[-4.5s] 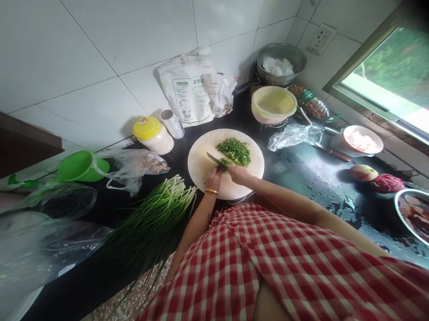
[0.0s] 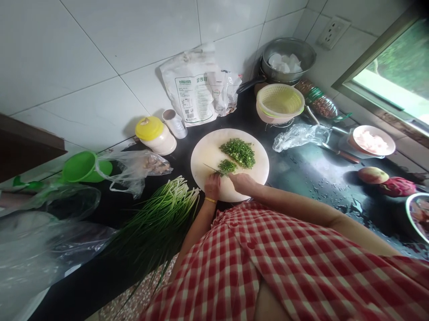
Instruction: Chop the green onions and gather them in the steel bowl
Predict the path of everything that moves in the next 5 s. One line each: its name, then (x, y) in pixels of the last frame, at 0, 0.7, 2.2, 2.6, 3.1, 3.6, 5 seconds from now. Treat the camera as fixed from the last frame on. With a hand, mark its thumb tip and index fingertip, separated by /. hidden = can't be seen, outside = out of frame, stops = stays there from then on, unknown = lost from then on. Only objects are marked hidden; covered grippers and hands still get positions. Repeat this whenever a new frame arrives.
right hand: (236, 181)/(230, 177) (231, 181)/(226, 178) (229, 180)/(224, 177) (230, 183)/(226, 181) (231, 183)/(226, 181) (229, 180)/(225, 177) (228, 184)/(224, 182)

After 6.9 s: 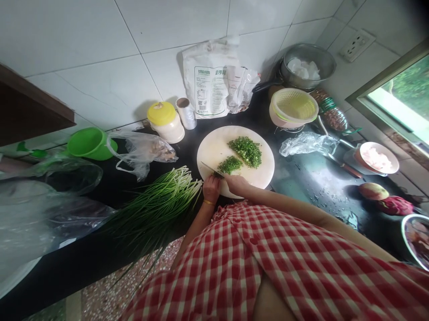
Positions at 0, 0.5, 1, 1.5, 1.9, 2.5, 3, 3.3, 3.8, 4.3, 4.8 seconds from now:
short bunch of green onion leaves: (217, 175) (216, 176) (216, 176) (214, 177) (214, 177) (214, 178) (213, 179) (214, 179) (213, 180) stops

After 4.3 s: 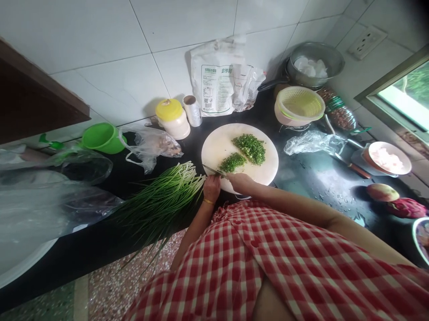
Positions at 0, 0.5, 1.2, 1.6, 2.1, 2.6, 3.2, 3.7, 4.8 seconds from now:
kitchen cleaver: (216, 171) (216, 172) (215, 174) (215, 176) (216, 175) (219, 170) (218, 168) (227, 162) (253, 150)
left hand: (220, 179)/(222, 177) (220, 180)/(220, 178) (220, 182)/(221, 180) (219, 182)/(221, 182) (218, 182)/(218, 181) (211, 182)/(213, 179) (209, 179)/(211, 176) (204, 178)/(206, 175) (202, 177)/(202, 171)
right hand: (234, 182)/(228, 178) (233, 184)/(228, 181) (231, 185)/(226, 182) (232, 187)/(227, 184) (234, 187)/(229, 183) (235, 181)/(231, 179) (238, 178)/(233, 176) (239, 171)/(238, 171) (266, 160)/(266, 164)

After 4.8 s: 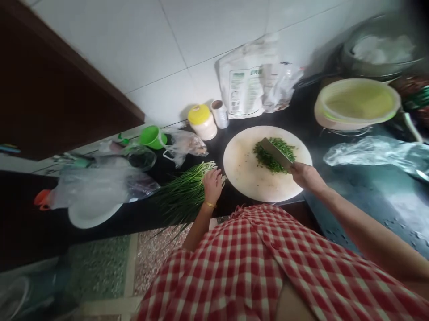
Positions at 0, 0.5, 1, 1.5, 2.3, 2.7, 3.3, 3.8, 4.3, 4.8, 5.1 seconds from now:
kitchen cleaver: (277, 155) (264, 169) (265, 168) (265, 168) (255, 166) (239, 172) (262, 157) (260, 158) (258, 157) (255, 158) (259, 158)
handful of whole green onions: hidden (192, 179) (195, 178) (176, 178) (173, 171) (199, 178) (228, 176) (226, 175) (227, 174) (226, 175) (230, 174)
left hand: (218, 176)/(220, 171) (209, 181)/(199, 172) (207, 180)/(201, 175) (182, 172)/(181, 169) (182, 164)/(181, 164) (212, 170)/(211, 170) (250, 168)/(248, 167) (254, 170)/(247, 159) (250, 165)/(251, 165) (248, 171)/(248, 161) (256, 169)/(253, 161)
right hand: (291, 167)/(291, 171) (275, 179)/(275, 182) (275, 180)/(275, 181) (275, 180)/(274, 181) (264, 175)/(263, 178) (251, 179)/(249, 182) (278, 172)/(274, 170) (275, 174)/(270, 171) stops

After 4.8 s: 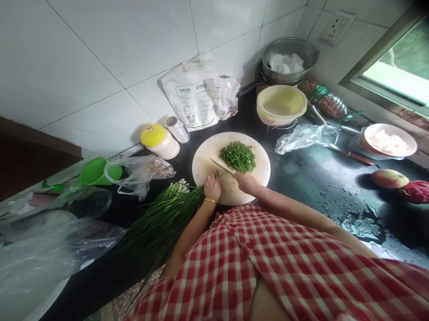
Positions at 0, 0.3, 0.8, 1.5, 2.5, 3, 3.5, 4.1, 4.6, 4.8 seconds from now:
left hand: (220, 180)/(218, 171) (227, 176)/(222, 170) (226, 177)/(228, 171) (226, 177)/(228, 171) (227, 176)/(230, 171) (227, 176)/(230, 171) stops

